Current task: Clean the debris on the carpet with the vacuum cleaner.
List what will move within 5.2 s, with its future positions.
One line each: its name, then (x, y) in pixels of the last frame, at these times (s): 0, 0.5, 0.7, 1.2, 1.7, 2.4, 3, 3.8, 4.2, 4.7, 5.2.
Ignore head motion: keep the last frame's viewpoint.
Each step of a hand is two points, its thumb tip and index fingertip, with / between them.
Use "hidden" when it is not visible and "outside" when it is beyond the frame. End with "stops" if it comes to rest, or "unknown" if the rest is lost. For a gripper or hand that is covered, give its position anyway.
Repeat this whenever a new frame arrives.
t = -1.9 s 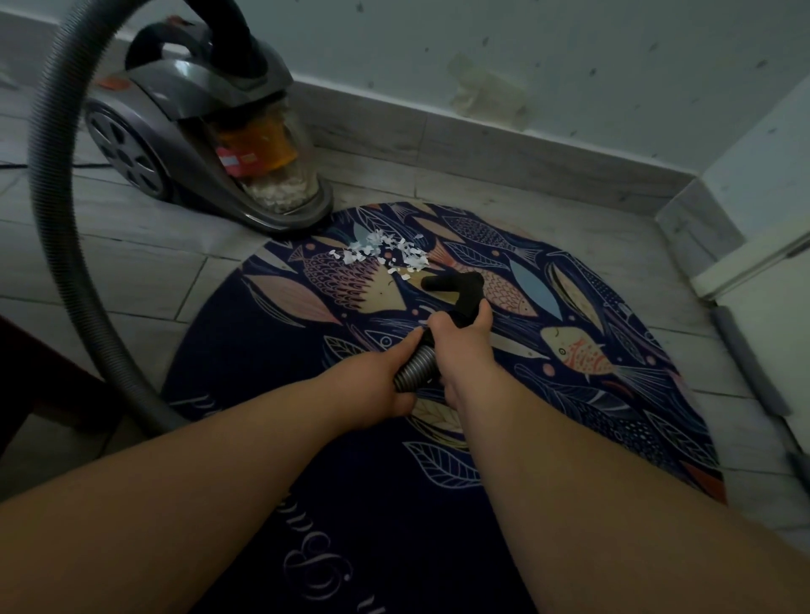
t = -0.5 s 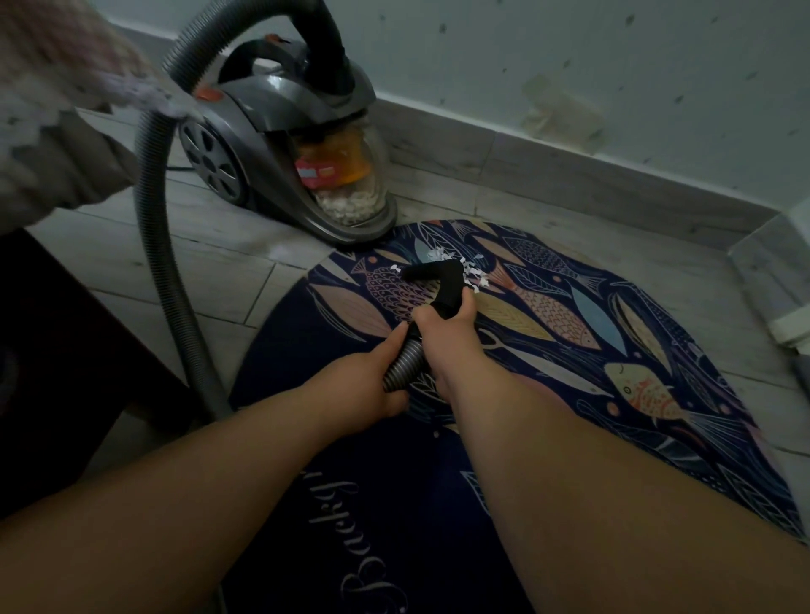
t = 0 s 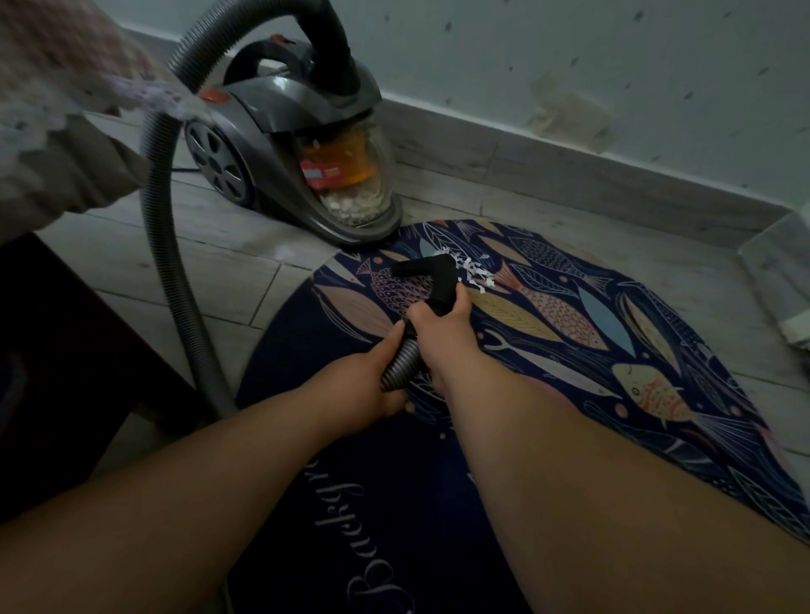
black vacuum nozzle with grey ribbed hose: (438, 296) (480, 308) (500, 318) (558, 334) (538, 320) (513, 309) (558, 317) (508, 294) (467, 282) (485, 293) (545, 323)
left hand: (410, 396)/(402, 312) (446, 408)/(443, 324) (462, 420)/(460, 334) (513, 425)/(518, 342) (491, 409)/(498, 329) (472, 400)/(475, 323) (513, 404)/(516, 327) (469, 381)/(470, 306) (434, 374)/(432, 296) (450, 384)/(449, 304) (508, 413)/(512, 332)
right hand: (416, 309)/(462, 286) (453, 320)/(501, 299) (468, 332)/(518, 308) (530, 346)/(578, 329) (509, 331)/(557, 314) (486, 319)/(531, 301) (528, 331)/(577, 315) (481, 307)/(526, 287) (440, 292)/(485, 275) (458, 302)/(499, 284) (515, 331)/(557, 312)

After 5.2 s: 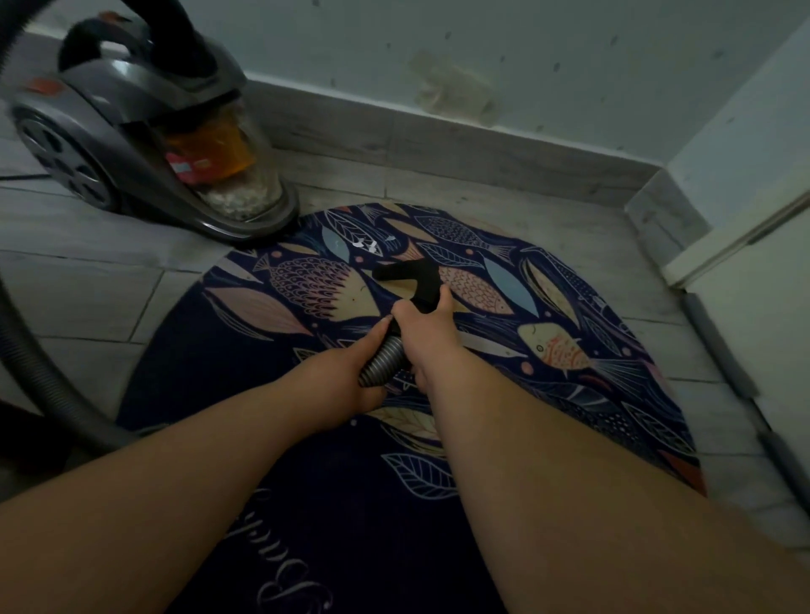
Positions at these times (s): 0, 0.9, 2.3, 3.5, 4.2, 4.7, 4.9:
black vacuum nozzle with grey ribbed hose: (421, 295) (477, 293) (408, 264) (470, 267) (413, 238) (483, 236) (516, 243)
left hand: (388, 389)/(387, 308) (443, 377)/(449, 299) (380, 351)/(377, 274) (438, 345)/(439, 278) (391, 316)/(385, 251) (454, 304)/(455, 246) (485, 305)/(488, 250)
right hand: (395, 307)/(441, 283) (452, 300)/(489, 287) (381, 268)/(418, 259) (447, 274)/(485, 261) (388, 246)/(425, 231) (464, 244)/(497, 237) (499, 250)/(533, 244)

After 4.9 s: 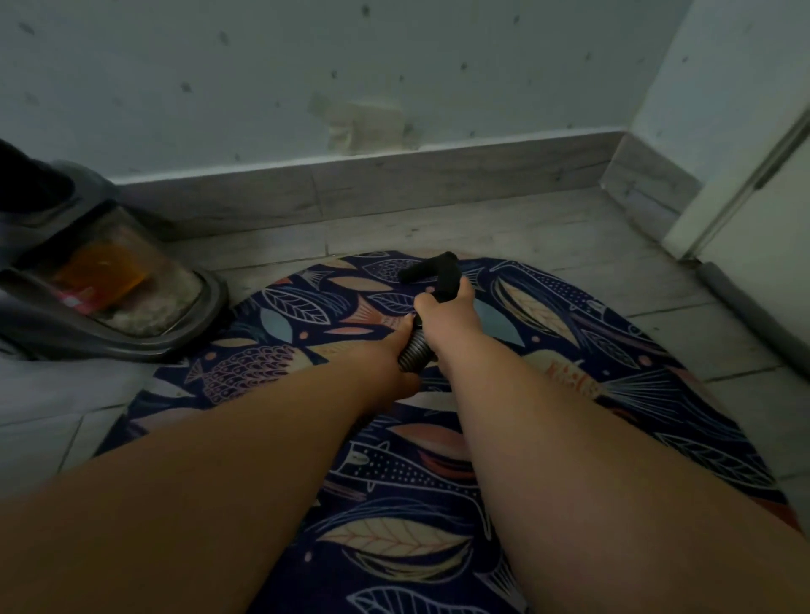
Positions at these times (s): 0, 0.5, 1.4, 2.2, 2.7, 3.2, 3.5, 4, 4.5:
black vacuum nozzle with grey ribbed hose: (442, 286) (526, 301) (657, 364) (648, 342) (527, 302) (454, 304) (407, 315) (287, 340) (245, 374)
left hand: (417, 378)/(410, 305) (498, 390)/(491, 320) (599, 464)/(600, 378) (591, 436)/(591, 352) (490, 393)/(484, 318) (421, 402)/(416, 319) (378, 419)/(368, 333) (258, 464)/(243, 368) (230, 516)/(205, 402)
right hand: (425, 299)/(470, 277) (504, 313)/(553, 293) (623, 373)/(685, 358) (611, 350)/(671, 338) (501, 316)/(549, 295) (429, 317)/(480, 291) (383, 329)/(438, 300) (259, 361)/(322, 321) (208, 399)/(278, 343)

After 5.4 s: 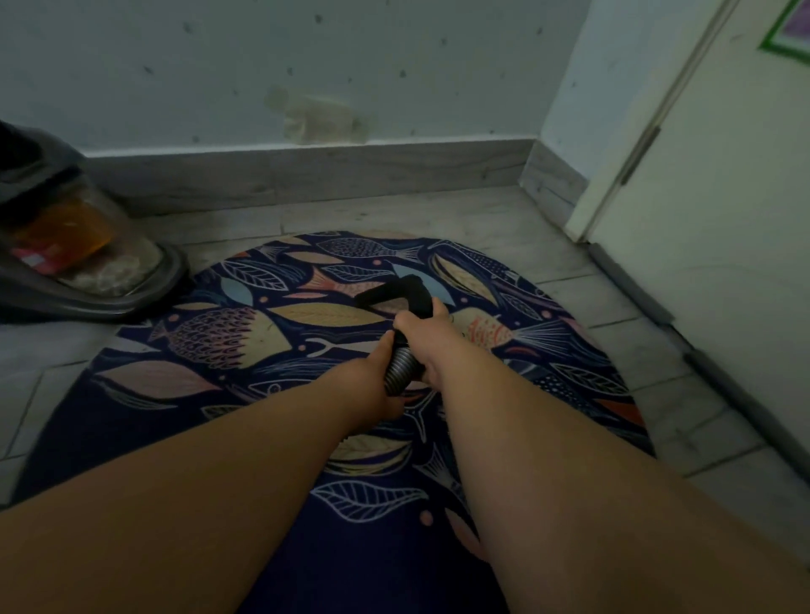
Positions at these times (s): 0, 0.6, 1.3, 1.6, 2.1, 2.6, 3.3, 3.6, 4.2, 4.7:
black vacuum nozzle with grey ribbed hose: (416, 308) (544, 325) (599, 344) (575, 344) (496, 330) (375, 315) (204, 328) (132, 343) (185, 338) (333, 323)
left hand: (405, 397)/(390, 319) (519, 415)/(513, 335) (550, 428)/(553, 349) (528, 431)/(530, 350) (456, 423)/(453, 341) (340, 416)/(332, 334) (173, 451)/(156, 356) (105, 477)/(80, 376) (177, 463)/(151, 362) (318, 437)/(307, 342)
right hand: (389, 319)/(428, 296) (515, 326)/(558, 316) (558, 348)/(621, 339) (532, 344)/(593, 337) (464, 337)/(520, 323) (350, 332)/(407, 306) (163, 350)/(242, 308) (104, 369)/(184, 322) (144, 368)/(213, 322) (304, 347)/(346, 315)

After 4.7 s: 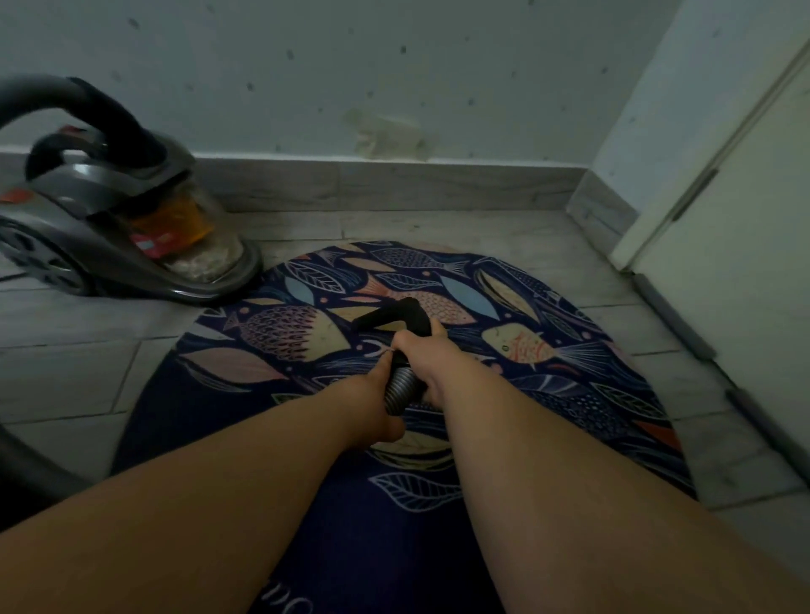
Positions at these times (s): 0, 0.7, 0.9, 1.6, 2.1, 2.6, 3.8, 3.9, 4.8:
black vacuum nozzle with grey ribbed hose: (414, 325) (587, 360) (622, 377) (542, 319) (450, 283) (275, 292) (447, 369) (489, 378) (754, 464)
left hand: (401, 422)/(392, 339) (561, 452)/(557, 369) (580, 461)/(580, 382) (502, 396)/(500, 327) (422, 359)/(411, 296) (236, 390)/(231, 316) (426, 502)/(413, 398) (473, 514)/(455, 406) (743, 599)/(702, 476)
right hand: (387, 344)/(418, 319) (556, 358)/(597, 353) (594, 380)/(647, 375) (517, 326)/(558, 321) (426, 293)/(470, 287) (244, 309)/(307, 290) (422, 388)/(464, 355) (463, 397)/(505, 366) (720, 473)/(759, 454)

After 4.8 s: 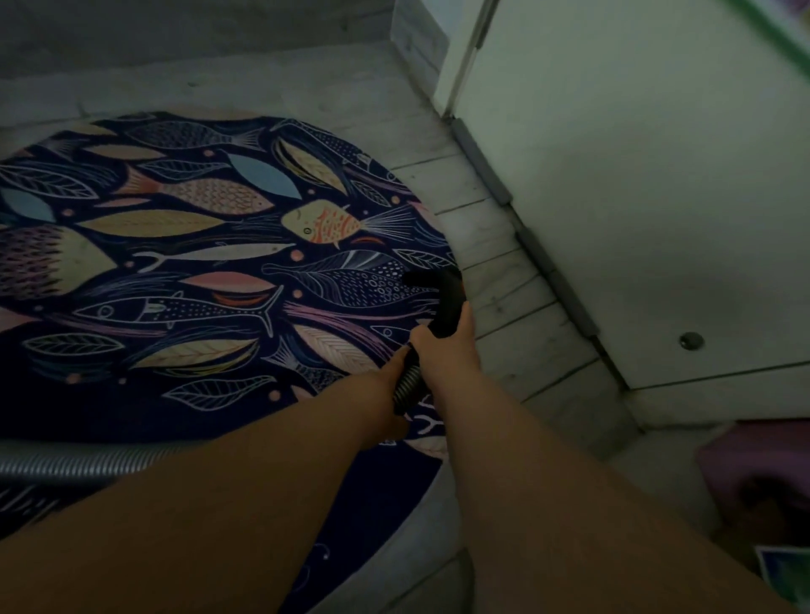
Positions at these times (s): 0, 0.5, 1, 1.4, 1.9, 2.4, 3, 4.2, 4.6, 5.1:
black vacuum nozzle with grey ribbed hose: (444, 317) (434, 334) (280, 337) (143, 351) outside outside (110, 414) (418, 451) (280, 472) (38, 531)
left hand: (407, 422)/(405, 335) (387, 440)/(386, 350) (231, 471)/(230, 368) (101, 501)/(93, 391) outside outside (109, 570)/(70, 465) (361, 578)/(366, 474) outside/(220, 510) outside
right hand: (418, 330)/(464, 302) (406, 347)/(459, 323) (246, 356)/(321, 316) (101, 377)/(196, 318) outside outside (74, 455)/(154, 373) (382, 465)/(452, 424) (238, 501)/(322, 432) outside/(103, 461)

